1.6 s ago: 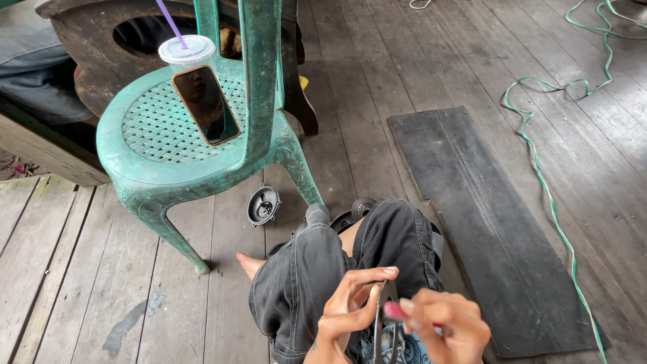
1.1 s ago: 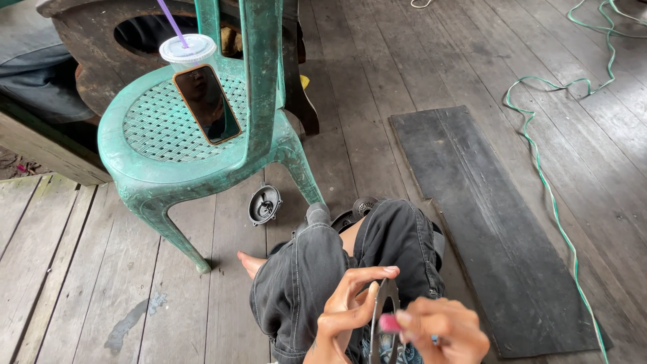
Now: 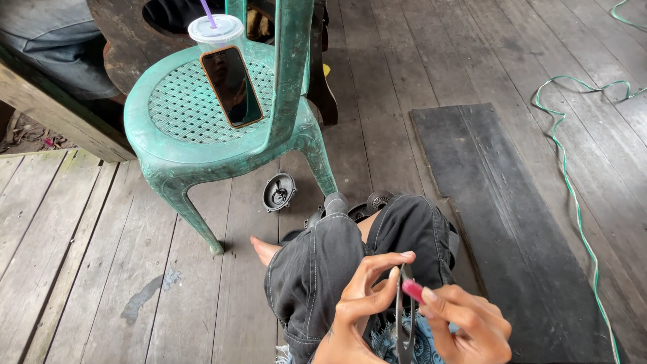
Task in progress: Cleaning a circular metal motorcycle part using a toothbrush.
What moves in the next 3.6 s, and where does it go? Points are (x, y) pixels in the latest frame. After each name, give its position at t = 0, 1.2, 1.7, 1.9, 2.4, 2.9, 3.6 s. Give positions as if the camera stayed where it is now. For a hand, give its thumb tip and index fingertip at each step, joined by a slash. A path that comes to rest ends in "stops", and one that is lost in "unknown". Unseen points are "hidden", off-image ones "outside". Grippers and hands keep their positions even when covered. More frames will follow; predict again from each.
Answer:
red-pink toothbrush: (437, 305) (438, 320) (448, 315) (436, 328) (451, 319) (451, 317) (435, 343)
left hand: outside/(412, 282) (406, 315)/(410, 289) (411, 320)/(419, 303) (414, 355)/(398, 284) (413, 335)/(416, 300) (415, 347)/(424, 294) (404, 285)/(417, 275)
right hand: (418, 304)/(426, 296) (417, 319)/(426, 316) (431, 312)/(436, 306) (419, 324)/(424, 319) (435, 318)/(438, 310) (439, 316)/(443, 308) (428, 345)/(433, 339)

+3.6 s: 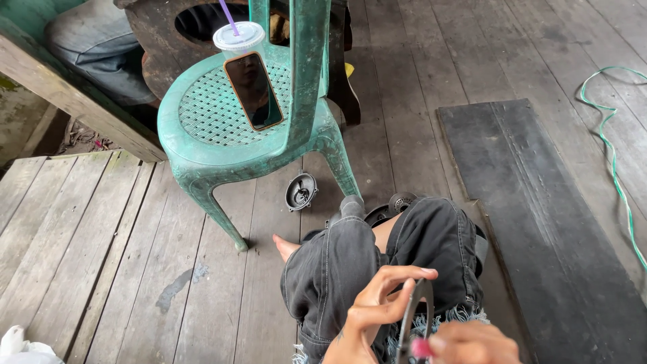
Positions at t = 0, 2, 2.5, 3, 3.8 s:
flat metal clutch plate ring: (416, 324) hidden (348, 263) (328, 269) (368, 308)
red-pink toothbrush: (445, 354) hidden hidden (410, 281) (433, 280)

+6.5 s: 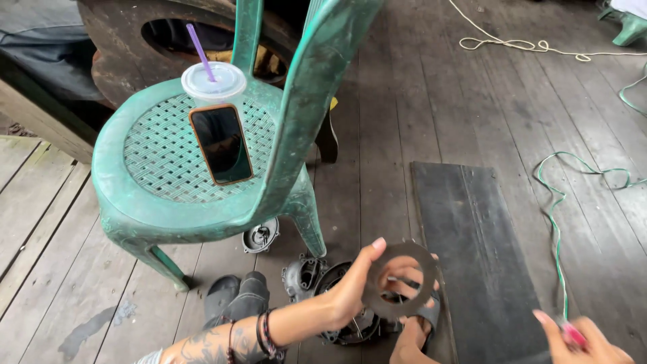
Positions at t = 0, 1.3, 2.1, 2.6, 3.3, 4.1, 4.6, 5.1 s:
flat metal clutch plate ring: (401, 280) outside outside outside outside (341, 300) (372, 272) (349, 295)
red-pink toothbrush: (578, 340) outside (369, 337) outside (394, 359) (422, 329) (447, 359) outside
left hand: (380, 237)/(434, 261) outside/(325, 337) (192, 344)/(285, 319) (180, 359)/(276, 302) (207, 329)/(292, 303) (306, 268)/(343, 241) (333, 239)/(379, 225) (305, 267)/(350, 237)
right hand: (440, 308)/(452, 315) outside (359, 352)/(350, 329) outside (372, 361)/(369, 356) (419, 340)/(417, 334) (431, 342)/(445, 346) (402, 347)/outside

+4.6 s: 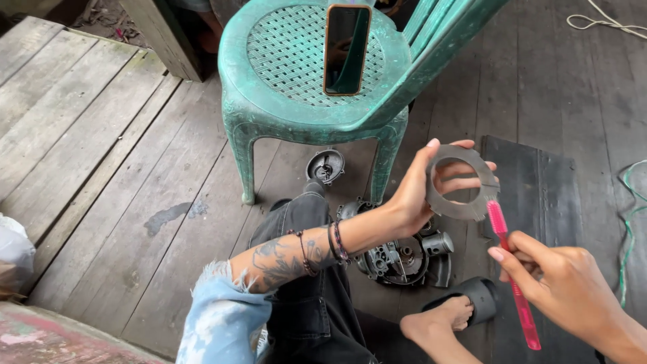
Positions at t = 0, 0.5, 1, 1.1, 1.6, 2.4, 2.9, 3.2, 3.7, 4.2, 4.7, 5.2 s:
flat metal clutch plate ring: (461, 183) (447, 186) (359, 212) (336, 224) (314, 237) (322, 226) (310, 226) (308, 229) (304, 224) (335, 232) (415, 281) (434, 306)
red-pink toothbrush: (514, 275) (496, 271) (437, 271) (421, 259) (383, 165) (379, 186) (374, 180) (385, 160) (370, 169) (432, 200) (553, 256) (587, 361)
left hand: (436, 142)/(476, 144) (419, 148)/(457, 139) (327, 177)/(366, 161) (304, 191)/(345, 175) (274, 210)/(334, 202) (281, 189)/(357, 198) (269, 193)/(344, 195) (265, 197)/(339, 205) (264, 194)/(332, 199) (302, 193)/(374, 208) (388, 240)/(460, 253) (388, 303)/(448, 240)
right hand: (501, 258)/(513, 265) (479, 248)/(484, 270) (415, 259)/(436, 281) (402, 249)/(413, 260) (349, 198)/(373, 186) (354, 224)/(371, 200) (348, 214)/(367, 196) (353, 195)/(374, 179) (342, 207)/(362, 187) (403, 227)/(422, 215) (523, 263)/(534, 263) outside/(584, 350)

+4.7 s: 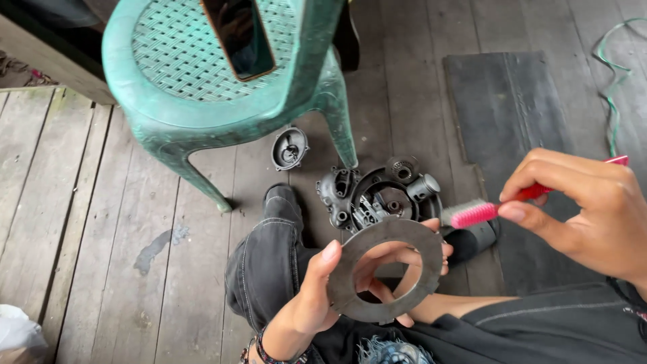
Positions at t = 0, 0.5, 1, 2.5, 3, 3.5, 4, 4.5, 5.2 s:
flat metal clutch plate ring: (386, 271) (418, 284) (411, 269) (382, 267) (377, 272) (378, 282) (382, 270) (370, 332) (419, 268)
red-pink toothbrush: (531, 192) (588, 290) (561, 278) (444, 288) (432, 291) (431, 309) (424, 335) outside (445, 341)
left hand: (339, 243)/(431, 220) (365, 302)/(419, 207) (356, 289)/(416, 205) (338, 279)/(383, 209) (333, 282)/(379, 218) (331, 287)/(379, 222) (347, 287)/(381, 216) outside/(350, 272) (364, 265)/(417, 207)
right hand: (501, 208)/(513, 204) (590, 297)/(582, 280) (566, 287)/(562, 276) (437, 290)/(436, 287) (425, 295)/(423, 298) (428, 305)/(421, 308) (421, 329)/(415, 333) outside (443, 333)/(438, 334)

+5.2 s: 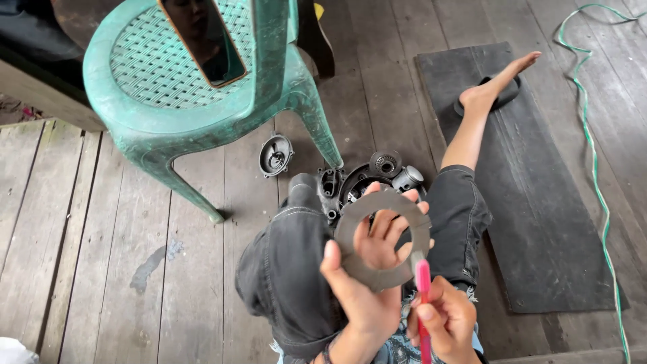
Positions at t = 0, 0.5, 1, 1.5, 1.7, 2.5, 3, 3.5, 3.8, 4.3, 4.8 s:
flat metal clutch plate ring: (382, 240) (361, 242) (366, 246) (382, 250) (380, 226) (369, 238) (366, 234) (361, 234) (350, 232) (360, 246) (348, 250)
red-pink toothbrush: (425, 313) (402, 317) (406, 315) (446, 296) (450, 295) (420, 292) (412, 286) (416, 297) (403, 293) (410, 293) (409, 300)
left hand: (329, 241)/(379, 185) (316, 248)/(365, 193) (322, 251)/(373, 200) (357, 268)/(365, 185) (358, 250)/(348, 165) (371, 278)/(339, 188) (363, 266)/(360, 191) (355, 259)/(350, 187) (325, 260)/(338, 184) (341, 260)/(354, 211) (314, 252)/(338, 221)
right hand: (422, 306)/(419, 308) (405, 313)/(403, 318) (404, 311)/(409, 316) (452, 281)/(439, 275) (455, 290)/(479, 246) (420, 293)/(418, 263) (411, 289)/(408, 258) (415, 301)/(413, 272) (402, 298)/(397, 267) (410, 299)/(404, 270) (409, 306)/(401, 279)

